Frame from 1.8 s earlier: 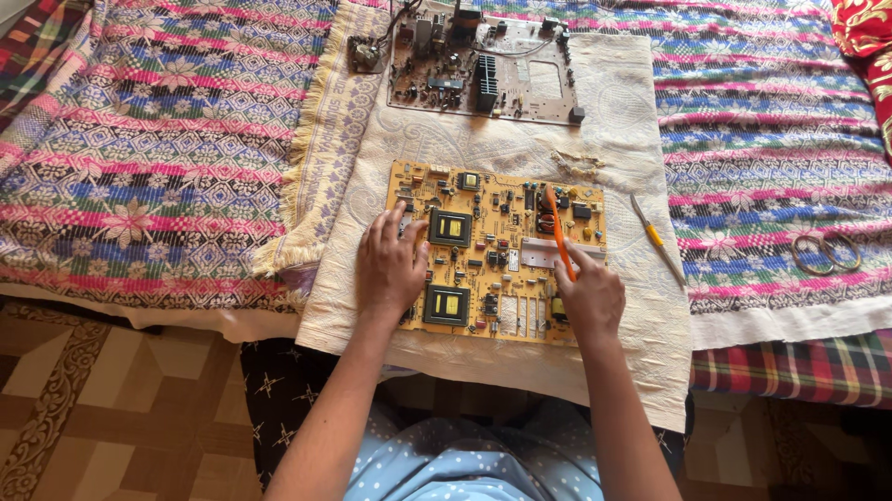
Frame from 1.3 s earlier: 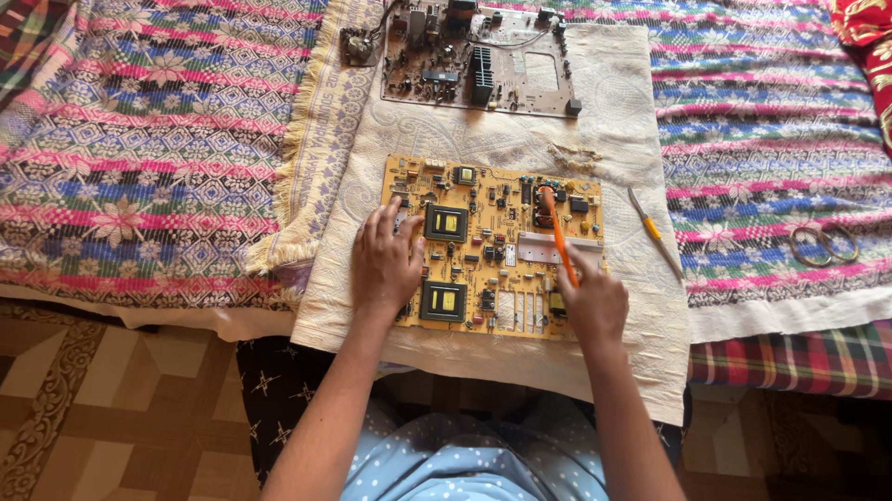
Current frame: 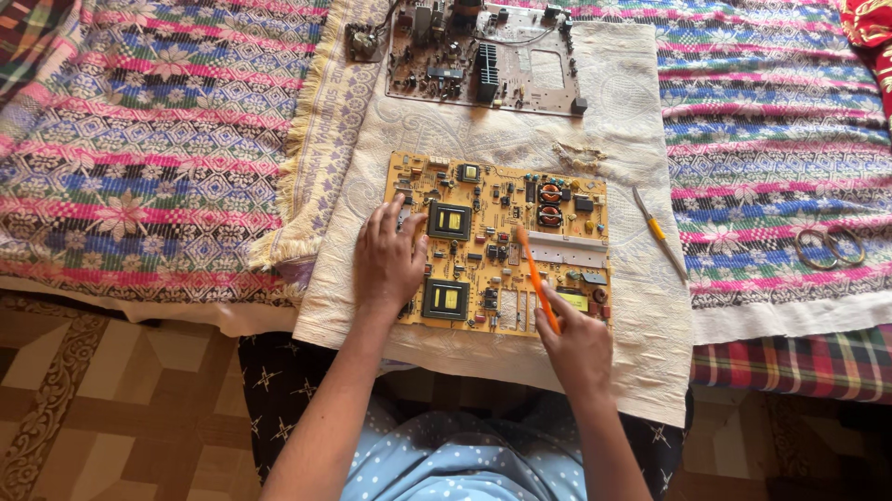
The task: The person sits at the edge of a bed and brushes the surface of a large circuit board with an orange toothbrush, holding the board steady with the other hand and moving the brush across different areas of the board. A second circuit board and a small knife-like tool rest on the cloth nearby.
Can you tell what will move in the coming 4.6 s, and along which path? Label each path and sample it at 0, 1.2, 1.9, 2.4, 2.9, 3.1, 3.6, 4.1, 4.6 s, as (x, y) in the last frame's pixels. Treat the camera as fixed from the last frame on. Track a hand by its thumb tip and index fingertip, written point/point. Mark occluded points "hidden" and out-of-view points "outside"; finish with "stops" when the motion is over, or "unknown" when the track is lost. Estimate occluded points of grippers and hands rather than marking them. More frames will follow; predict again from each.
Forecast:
orange toothbrush: (538, 284) (633, 280) (634, 279) (637, 283) (609, 277) (635, 284) (557, 263) (509, 262) (532, 257)
right hand: (537, 313)/(545, 290) (652, 299)/(646, 286) (638, 283)/(654, 281) (641, 290)/(654, 286) (612, 282)/(626, 279) (637, 289)/(650, 287) (567, 268)/(574, 264) (531, 276)/(526, 262) (546, 275)/(548, 265)

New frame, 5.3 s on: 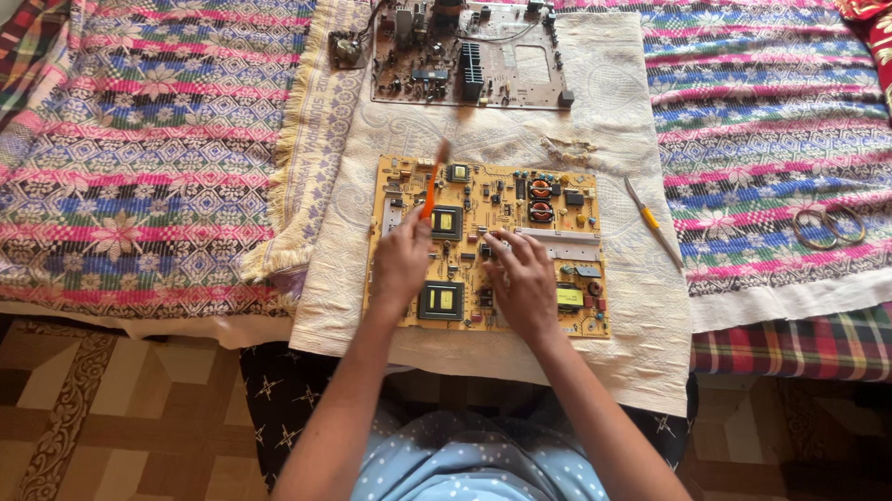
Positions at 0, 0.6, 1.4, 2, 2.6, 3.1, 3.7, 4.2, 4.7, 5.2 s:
orange toothbrush: (431, 193) (409, 216) (397, 217) (382, 217) (371, 201) (363, 165) (383, 159) stops
left hand: (427, 222)/(431, 223) (403, 221)/(392, 222) (391, 228)/(391, 212) (381, 224)/(379, 218) (366, 211)/(366, 202) (378, 198)/(367, 189) (386, 179)/(379, 185) (382, 184)/(381, 185) (385, 183)/(379, 186) (377, 177)/(381, 187)

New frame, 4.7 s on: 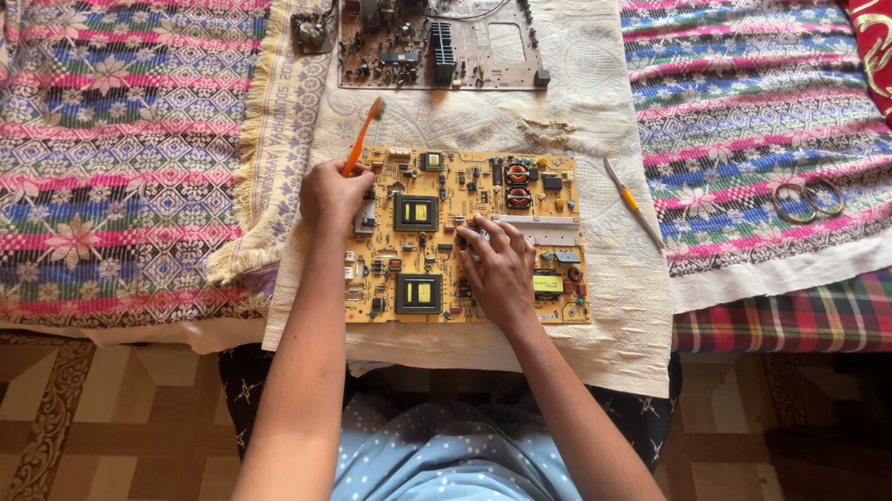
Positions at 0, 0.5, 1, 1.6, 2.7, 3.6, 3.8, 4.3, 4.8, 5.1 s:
orange toothbrush: (357, 147) (352, 151) (374, 218) (362, 254) (343, 254) (370, 254) (361, 240) (382, 266) (352, 255) (395, 266)
left hand: (362, 173)/(356, 176) (353, 167)/(359, 177) (370, 232)/(369, 219) (361, 273)/(362, 252) (340, 278)/(337, 257) (369, 275)/(367, 251) (358, 259)/(361, 239) (375, 273)/(375, 265) (335, 257)/(331, 254) (381, 271)/(377, 271)

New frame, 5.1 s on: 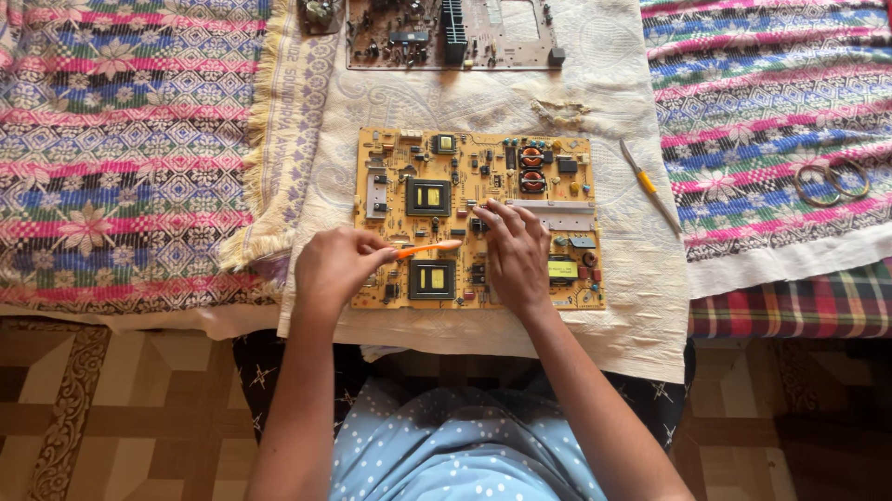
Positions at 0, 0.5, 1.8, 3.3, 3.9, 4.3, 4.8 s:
orange toothbrush: (406, 252) (374, 259) (389, 231) (461, 225) (528, 224) (518, 239) (520, 234)
left hand: (391, 257)/(387, 257) (359, 263)/(353, 263) (371, 240)/(368, 237) (442, 249)/(448, 216) (403, 215)/(396, 191) (400, 221)/(396, 193) (398, 222)/(395, 194)
right hand: (489, 232)/(479, 207) (477, 235)/(479, 212) (474, 235)/(476, 212) (477, 237)/(493, 197) (552, 221)/(525, 218) (532, 248)/(532, 243) (533, 244)/(530, 239)

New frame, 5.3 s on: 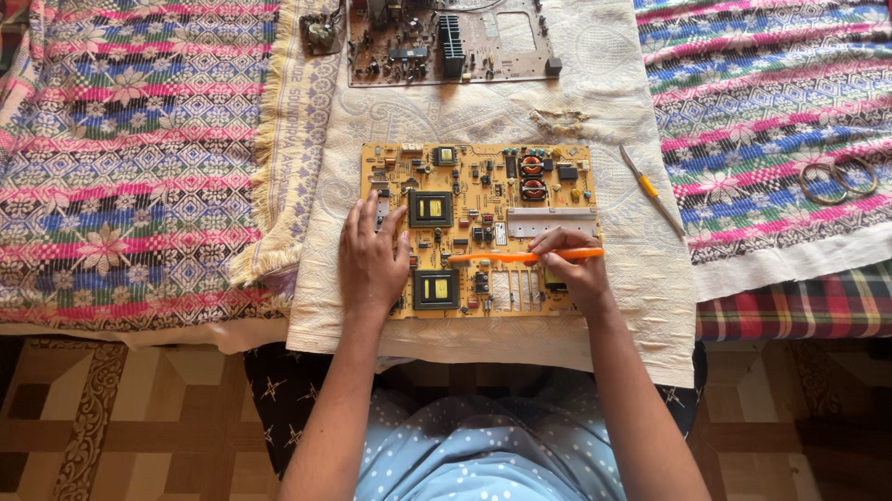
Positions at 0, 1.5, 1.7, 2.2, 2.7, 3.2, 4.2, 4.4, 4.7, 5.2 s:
orange toothbrush: (525, 257) (531, 225) (525, 235) (519, 224) (498, 223) (502, 227) (517, 212) (508, 216) stops
right hand: (543, 256)/(539, 255) (539, 240)/(536, 232) (534, 245)/(531, 239) (521, 240)/(523, 231) (502, 260)/(503, 223) (508, 259)/(504, 225) (513, 240)/(520, 206) (512, 248)/(512, 213) stops

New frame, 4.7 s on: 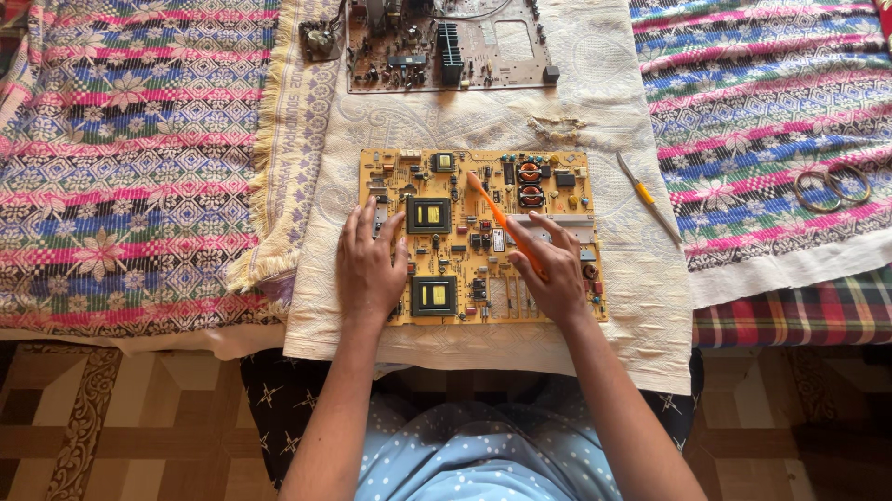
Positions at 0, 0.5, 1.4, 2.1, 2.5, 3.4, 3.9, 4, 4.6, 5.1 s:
orange toothbrush: (505, 223) (507, 222) (526, 212) (503, 225) (516, 216) (501, 224) (503, 221) (499, 227) (509, 229) (518, 231)
right hand: (511, 253)/(512, 221) (512, 254)/(515, 219) (519, 242)/(532, 206) (511, 260)/(510, 223) (516, 243)/(520, 213) (504, 256)/(510, 222) (509, 254)/(514, 223) (506, 258)/(505, 225) (518, 251)/(515, 226) (535, 247)/(521, 233)

